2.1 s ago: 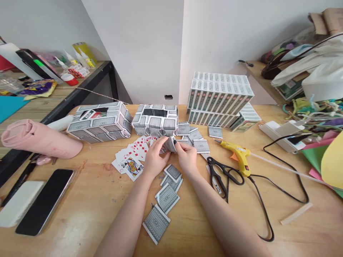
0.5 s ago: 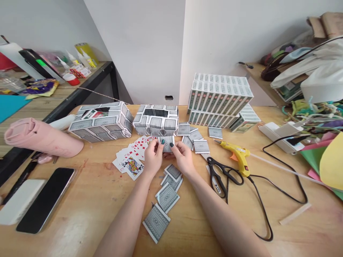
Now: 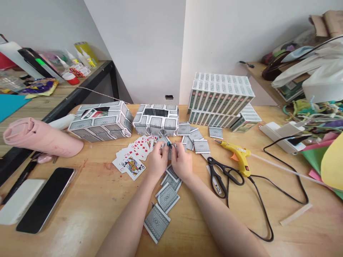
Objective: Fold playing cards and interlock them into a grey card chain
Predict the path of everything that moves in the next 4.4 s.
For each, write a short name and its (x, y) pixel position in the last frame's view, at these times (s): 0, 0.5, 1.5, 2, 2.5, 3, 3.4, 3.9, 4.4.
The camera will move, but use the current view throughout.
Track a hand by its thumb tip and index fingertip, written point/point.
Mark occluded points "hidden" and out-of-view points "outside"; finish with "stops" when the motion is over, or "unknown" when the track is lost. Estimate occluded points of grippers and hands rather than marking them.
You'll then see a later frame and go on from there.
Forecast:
pair of red face cards: hidden hidden hidden (154, 146) (162, 144) (170, 145) (166, 146) (165, 144) (168, 147)
left hand: (167, 146)/(167, 150) (164, 143)/(164, 153) (156, 146)/(148, 136) (151, 144)/(146, 136) (157, 147)/(152, 138) (162, 144)/(159, 137) (158, 141)/(156, 138) (149, 139)/(148, 140) (157, 141)/(156, 143)
right hand: (173, 148)/(172, 149) (174, 146)/(171, 147) (179, 149)/(176, 141) (173, 150)/(170, 143) (173, 146)/(174, 138) (180, 141)/(180, 142) (178, 141)/(179, 142) (185, 140)/(183, 139) (183, 139)/(180, 144)

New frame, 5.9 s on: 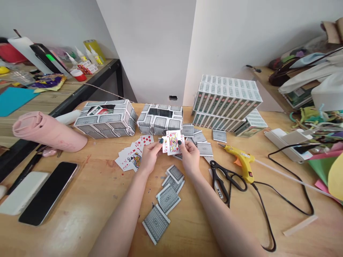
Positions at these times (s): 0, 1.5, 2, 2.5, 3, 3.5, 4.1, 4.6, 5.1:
pair of red face cards: (173, 143) (172, 144) (171, 144) (170, 145) (169, 146) stops
left hand: (163, 143)/(167, 146) (168, 143)/(168, 143) (167, 142)/(167, 142) (166, 143)/(166, 146) (162, 142)/(163, 149) (160, 140)/(161, 151) (162, 143)/(159, 153) (162, 143)/(163, 150) (162, 141)/(158, 155)
right hand: (180, 142)/(178, 144) (177, 145)/(179, 149) (177, 145)/(180, 150) (175, 145)/(179, 151) (171, 149)/(171, 147) (171, 150)/(170, 147) (170, 151)/(172, 151) stops

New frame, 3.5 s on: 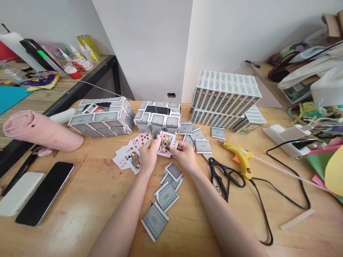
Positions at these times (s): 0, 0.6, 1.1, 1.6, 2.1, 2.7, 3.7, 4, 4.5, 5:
pair of red face cards: (166, 144) (167, 146) (167, 147) (167, 146) (172, 141) (171, 141) (169, 143) stops
left hand: (157, 138)/(159, 149) (160, 141)/(156, 151) (160, 141)/(161, 148) (160, 139)/(156, 153) (166, 142)/(164, 146) (165, 143)/(164, 149) (163, 143)/(162, 139) stops

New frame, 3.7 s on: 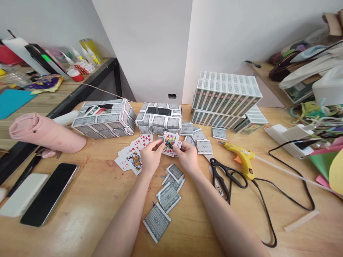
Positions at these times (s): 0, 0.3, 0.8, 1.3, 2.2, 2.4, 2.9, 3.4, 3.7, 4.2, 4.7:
left hand: (165, 144)/(164, 140) (164, 143)/(164, 140) (165, 144)/(164, 140) (165, 144)/(164, 139) (166, 144)/(165, 144) (166, 144)/(165, 145) (167, 146)/(164, 144) (165, 144)/(162, 150) (166, 144)/(162, 153) (163, 143)/(164, 142) (164, 142)/(163, 145)

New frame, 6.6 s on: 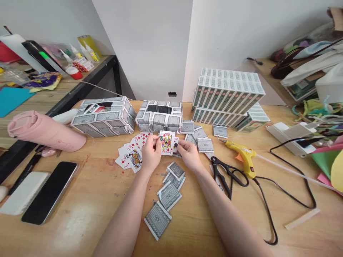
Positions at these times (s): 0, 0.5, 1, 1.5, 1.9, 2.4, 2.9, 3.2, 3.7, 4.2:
pair of red face cards: (167, 143) (170, 142) (174, 141) (174, 142) (176, 142) (177, 144) (178, 143) (178, 143) (179, 144) (173, 141)
left hand: (161, 141)/(160, 141) (164, 143)/(164, 145) (168, 146)/(170, 147) (170, 147)/(170, 150) (170, 149)/(171, 152) (172, 151)/(172, 155) (171, 149)/(171, 153) (171, 149)/(171, 154) (174, 151)/(174, 155) (167, 146)/(167, 149)
right hand: (174, 145)/(169, 144) (176, 144)/(171, 145) (179, 144)/(175, 143) (179, 144)/(176, 139) (180, 144)/(179, 137) (181, 143)/(178, 141) (181, 143)/(179, 136) (183, 142)/(178, 137) (184, 143)/(181, 141) (179, 144)/(175, 141)

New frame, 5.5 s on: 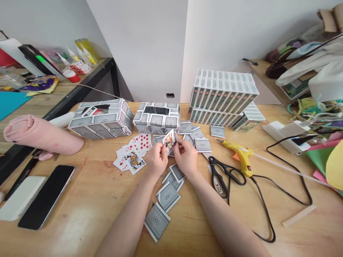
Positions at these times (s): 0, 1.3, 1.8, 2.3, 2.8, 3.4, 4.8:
pair of red face cards: (169, 142) (169, 143) (169, 146) (163, 152) (164, 148) (168, 143) (169, 145)
left hand: (164, 146)/(165, 149) (163, 142)/(164, 146) (164, 144)/(165, 149) (167, 143)/(168, 142) (166, 140)/(167, 137) (162, 142)/(159, 132) (164, 142)/(161, 134)
right hand: (178, 145)/(174, 142) (177, 139)/(173, 147) (176, 142)/(180, 154) (166, 150)/(166, 158) (169, 147)/(167, 155) (173, 145)/(174, 131) (175, 142)/(175, 133)

